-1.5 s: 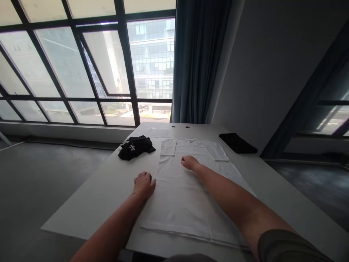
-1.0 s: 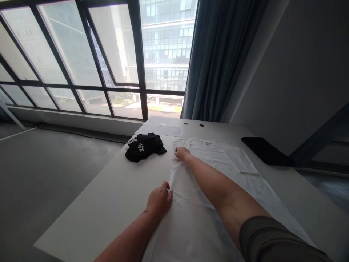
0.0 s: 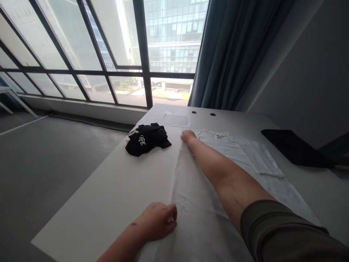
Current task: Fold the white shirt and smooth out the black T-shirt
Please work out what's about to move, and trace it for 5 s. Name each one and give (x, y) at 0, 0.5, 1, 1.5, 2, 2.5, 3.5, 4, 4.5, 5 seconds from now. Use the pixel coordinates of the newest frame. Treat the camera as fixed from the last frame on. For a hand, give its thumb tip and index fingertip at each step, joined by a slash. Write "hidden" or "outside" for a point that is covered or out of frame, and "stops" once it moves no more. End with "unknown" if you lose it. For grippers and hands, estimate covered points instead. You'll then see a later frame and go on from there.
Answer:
white shirt: (226, 182) (239, 191) (235, 193) (233, 194) (232, 194) (234, 178) (239, 193) (237, 203) (236, 209) (228, 197)
left hand: (172, 223)/(175, 221) (188, 257)/(193, 247) (213, 233)/(214, 224) (215, 229)/(217, 207) (203, 209)/(196, 188) (206, 209)/(197, 188) (213, 231)/(213, 207) outside outside outside
right hand: (182, 136)/(183, 136) (196, 136)/(196, 130) (203, 146)/(206, 139) (205, 146)/(207, 141) (198, 143)/(199, 137) (190, 136)/(193, 131) (196, 158)/(195, 150) (238, 164)/(232, 158) (292, 185)/(279, 180) (326, 188)/(294, 184)

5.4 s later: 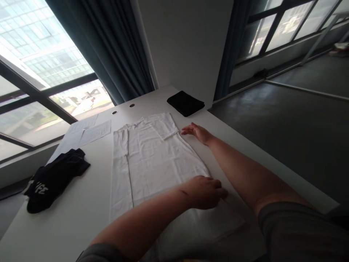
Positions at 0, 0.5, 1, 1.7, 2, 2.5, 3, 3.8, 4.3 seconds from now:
white shirt: (158, 171) (154, 172) (151, 174) (145, 179) (146, 174) (142, 174) (141, 178) (135, 194) (134, 199)
left hand: (218, 201)/(224, 196) (195, 213)/(202, 210) (182, 226)/(187, 228) (165, 256)/(168, 253) (168, 252)/(166, 248) (163, 237)/(164, 233) (145, 205)/(142, 188) outside/(138, 261) outside
right hand: (192, 122)/(182, 131) (179, 128)/(173, 129) (166, 117)/(166, 119) (139, 135)/(140, 130) (143, 138)/(143, 132) (146, 147)/(144, 143) (166, 208)/(156, 197) (174, 258)/(167, 248) (195, 221)/(184, 219)

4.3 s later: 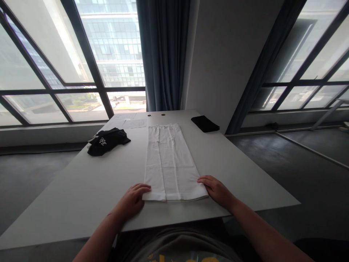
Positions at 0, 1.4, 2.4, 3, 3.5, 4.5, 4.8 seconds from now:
left hand: (140, 200)/(152, 193) (145, 190)/(147, 195) (146, 166)/(144, 169) (168, 177)/(166, 170) (152, 172)/(147, 164) (149, 172)/(146, 165) (148, 171)/(148, 165)
right hand: (204, 186)/(196, 183) (205, 189)/(197, 190) (191, 164)/(191, 164) (184, 168)/(186, 163) (184, 169)/(187, 160) unknown

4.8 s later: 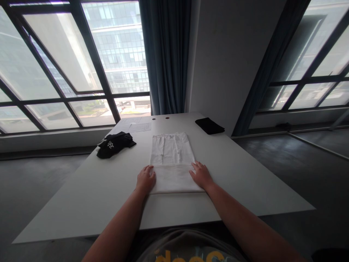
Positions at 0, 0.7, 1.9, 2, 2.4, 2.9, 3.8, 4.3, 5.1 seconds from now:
white shirt: (173, 161) (173, 161) (174, 162) (174, 162) (173, 163) (173, 169) (173, 177) stops
left hand: (152, 173)/(153, 167) (152, 172)/(153, 170) (149, 172)/(151, 169) (149, 172)/(151, 170) (149, 173)/(151, 172) (147, 181)/(148, 178) (146, 183)/(145, 185) (149, 172)/(147, 175) (152, 157)/(151, 152)
right hand: (191, 170)/(192, 163) (195, 167)/(191, 163) (195, 169)/(194, 166) (194, 169)/(194, 167) (194, 170)/(193, 170) (197, 176)/(195, 177) (199, 183)/(197, 181) (195, 176)/(195, 172) (188, 159)/(188, 153)

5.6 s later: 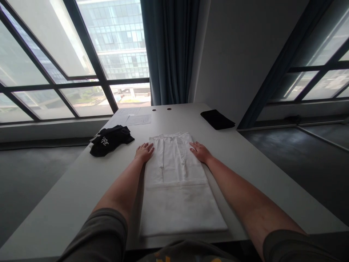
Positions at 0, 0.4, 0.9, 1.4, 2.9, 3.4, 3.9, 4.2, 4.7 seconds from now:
left hand: (153, 148)/(152, 144) (154, 143)/(153, 139) (152, 141)/(152, 137) (151, 139)/(151, 136) unknown
right hand: (191, 149)/(190, 143) (189, 141)/(186, 137) (188, 138)/(186, 134) (188, 139)/(187, 134) (193, 135)/(189, 134) (193, 135)/(190, 134) (195, 138)/(191, 137) (196, 142)/(193, 141) (197, 153)/(198, 146)

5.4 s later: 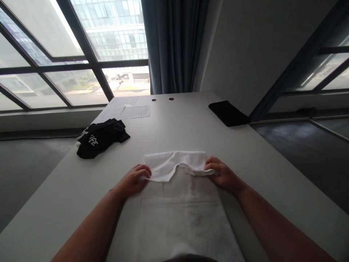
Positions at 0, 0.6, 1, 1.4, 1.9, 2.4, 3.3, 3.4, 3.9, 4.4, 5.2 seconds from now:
white shirt: (181, 203) (181, 204) (181, 205) (181, 205) (181, 204) (180, 203) (180, 203) (181, 203) (180, 200) (177, 180) (176, 177)
left hand: (148, 180)/(149, 180) (143, 174)/(143, 173) (145, 172)/(145, 171) (144, 174)/(146, 165) (148, 160)/(148, 156) (171, 168)/(170, 156) (153, 155)/(156, 153) (153, 156)/(155, 154) (153, 154)/(153, 154) (152, 142)/(152, 142) (149, 145)/(152, 141)
right hand: (206, 174)/(205, 173) (220, 171)/(217, 172) (209, 174)/(211, 175) (209, 175)/(209, 175) (205, 162)/(203, 163) (183, 167)/(182, 155) (195, 159)/(192, 151) (195, 159)/(192, 151) (192, 156)/(189, 151) (186, 143)/(185, 139) (198, 146)/(192, 139)

